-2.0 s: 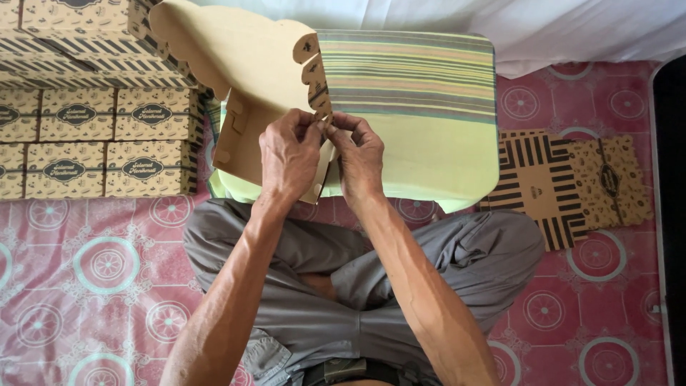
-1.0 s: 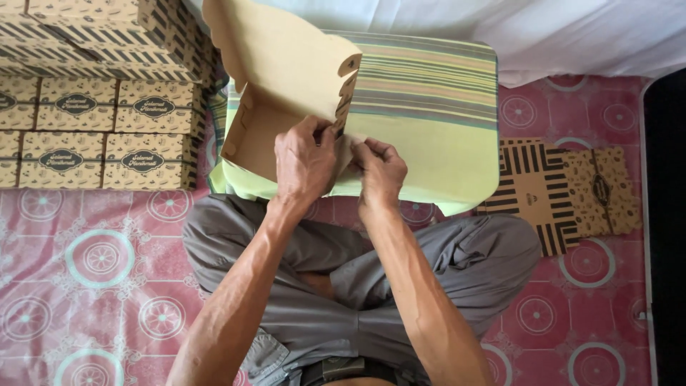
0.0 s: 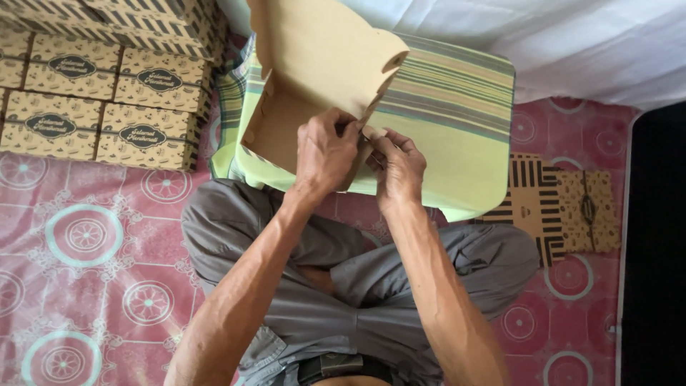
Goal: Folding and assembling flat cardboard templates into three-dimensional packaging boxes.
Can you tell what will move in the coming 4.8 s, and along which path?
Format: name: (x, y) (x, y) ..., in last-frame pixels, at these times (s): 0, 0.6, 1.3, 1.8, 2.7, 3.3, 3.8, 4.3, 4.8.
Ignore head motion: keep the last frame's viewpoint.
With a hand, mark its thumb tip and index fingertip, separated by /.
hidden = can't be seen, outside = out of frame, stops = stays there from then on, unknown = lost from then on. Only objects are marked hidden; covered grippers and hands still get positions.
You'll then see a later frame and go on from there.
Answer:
open kraft cardboard box with scalloped lid: (313, 96) (316, 95) (314, 93) (322, 95) (362, 106) (363, 100) (364, 94) (363, 100) (367, 94)
left hand: (355, 128)/(357, 127) (363, 125)/(361, 129) (356, 121)/(356, 123) (355, 130)/(351, 132) (318, 121)/(288, 131) (314, 113)/(298, 116) (312, 146)/(294, 159) (318, 120)/(302, 118) (327, 101)/(296, 78)
right hand: (372, 135)/(383, 132) (374, 131)/(386, 125) (385, 131)/(384, 125) (384, 133)/(383, 124) (406, 125)/(412, 127) (400, 120)/(413, 136) (392, 154)/(418, 167) (404, 119)/(414, 130) (422, 84)/(461, 42)

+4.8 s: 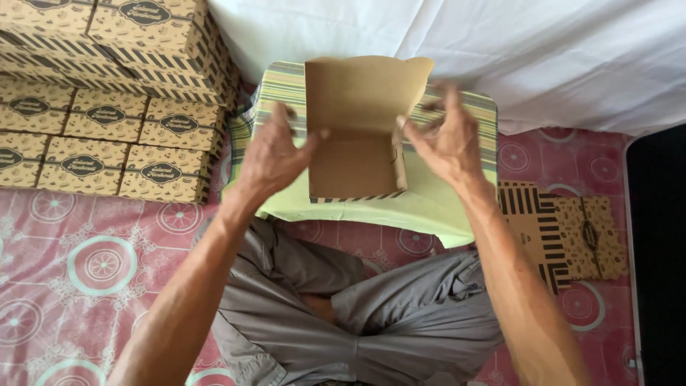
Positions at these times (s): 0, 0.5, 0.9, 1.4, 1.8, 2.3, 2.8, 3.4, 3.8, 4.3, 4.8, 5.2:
open kraft cardboard box with scalloped lid: (357, 129) (358, 131) (357, 132) (358, 142) (357, 137) (355, 136) (352, 135) (351, 138) (350, 140) (349, 136) (335, 146) (325, 148)
left hand: (322, 135)/(296, 116) (315, 83)/(319, 57) (319, 82)/(310, 74) (389, 72)/(381, 75) (348, 79)/(347, 80) (327, 86)/(324, 73) (311, 81)/(310, 80) (304, 83)/(317, 80) (307, 102)/(315, 93) (304, 99)/(292, 89) (293, 115)/(294, 98) (294, 116)/(297, 105)
right hand: (403, 119)/(433, 85) (419, 95)/(429, 66) (416, 88)/(427, 70) (410, 88)/(407, 84) (408, 97)/(404, 87) (406, 95)/(393, 86) (409, 95)/(400, 92) (413, 98)/(396, 99) (422, 88)/(416, 91) (428, 76)/(421, 65) (290, 93)/(290, 90) (284, 108)/(278, 94)

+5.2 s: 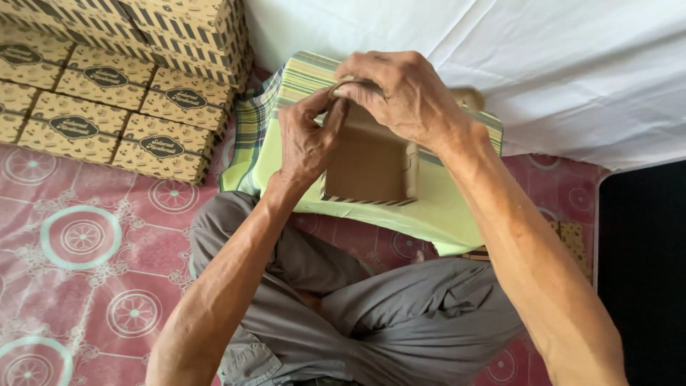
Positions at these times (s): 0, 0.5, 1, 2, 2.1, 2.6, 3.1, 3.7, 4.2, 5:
open kraft cardboard box with scalloped lid: (372, 142) (367, 142) (377, 142) (399, 137) (397, 137) (392, 143) (389, 147) (394, 148) (390, 147) (386, 153)
left hand: (345, 104)/(349, 94) (347, 99)/(350, 91) (338, 109)/(347, 91) (364, 85)/(381, 70) (362, 86)/(381, 70) (367, 87)/(358, 89) (378, 90)/(420, 75) (376, 101)/(403, 65) (380, 99)/(386, 70) (389, 118)/(369, 136)
right hand: (342, 94)/(340, 78) (339, 80)/(349, 87) (368, 102)/(367, 79) (438, 117)/(468, 81) (459, 111)/(462, 91) (443, 107)/(444, 95) (456, 112)/(432, 105) (440, 118)/(436, 102) (435, 118)/(436, 106) (429, 125)/(432, 111)

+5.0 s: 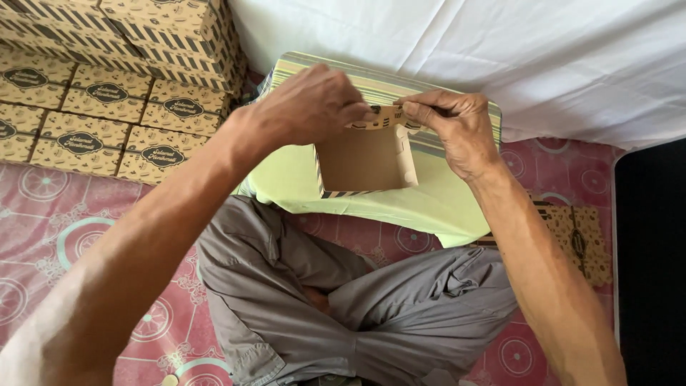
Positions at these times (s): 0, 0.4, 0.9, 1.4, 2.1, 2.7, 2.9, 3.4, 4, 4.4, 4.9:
open kraft cardboard box with scalloped lid: (367, 143) (361, 145) (358, 143) (366, 144) (365, 134) (357, 129) (358, 131) (356, 136) (358, 135) stops
left hand: (366, 108)/(349, 128) (338, 110)/(333, 117) (318, 109)/(315, 119) (393, 106)/(365, 120) (318, 106)/(302, 52) (303, 85)/(308, 93) (298, 79)/(306, 91) (301, 79)/(299, 68) (300, 71)/(293, 62) (297, 74)/(303, 68) (310, 84)/(310, 72)
right hand: (406, 112)/(408, 98) (407, 111)/(407, 94) (403, 105)/(404, 97) (408, 107)/(406, 95) (407, 113)/(437, 72) (440, 104)/(437, 117) (443, 101)/(439, 98) (433, 98)/(444, 74) (432, 88)/(441, 71) (441, 81)/(441, 69) (435, 91)/(440, 76)

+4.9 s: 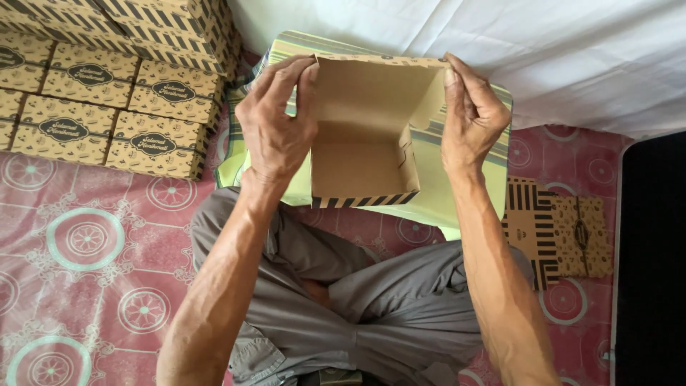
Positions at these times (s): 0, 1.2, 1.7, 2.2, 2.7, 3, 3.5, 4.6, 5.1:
open kraft cardboard box with scalloped lid: (368, 131) (364, 137) (362, 142) (367, 145) (367, 147) (369, 147) (368, 149) (359, 144) (357, 145)
left hand: (313, 72)/(313, 59) (341, 119)/(338, 111) (359, 119)/(346, 103) (363, 122)/(348, 107) (367, 123)/(351, 108) (371, 128)/(352, 110) (367, 128)/(342, 101) (339, 127)/(338, 122) (335, 127)/(336, 122)
right hand: (447, 80)/(453, 64) (372, 115)/(372, 114) (378, 123)/(380, 123) (385, 123)/(390, 129) (382, 127)/(386, 132) (395, 130)/(397, 130) (389, 129)/(395, 131) (377, 126)/(381, 125) (370, 130)/(373, 131)

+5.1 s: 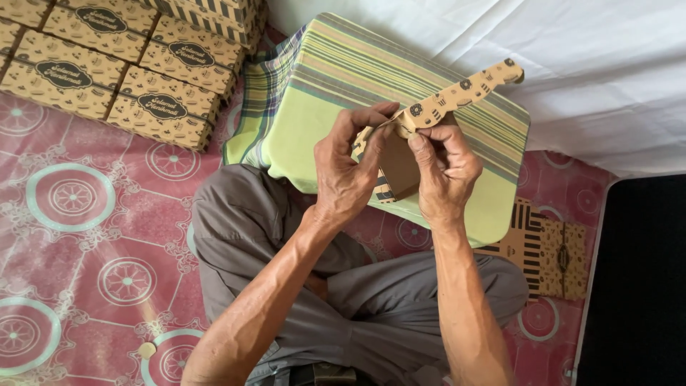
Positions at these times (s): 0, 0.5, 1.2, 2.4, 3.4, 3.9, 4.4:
open kraft cardboard box with scalloped lid: (402, 148) (404, 147) (410, 148) (481, 139) (472, 165) stops
left hand: (390, 127)/(392, 122) (394, 135)/(394, 132) (396, 136)/(402, 131) (422, 132)/(423, 125) (440, 119)/(439, 103) (428, 110)/(421, 110) (424, 115)/(423, 113)
right hand: (414, 135)/(415, 137) (405, 138)/(412, 139) (404, 140)/(412, 140) (436, 121)/(432, 128) (447, 120)/(443, 114) (437, 123)/(436, 122) (431, 127)/(430, 128)

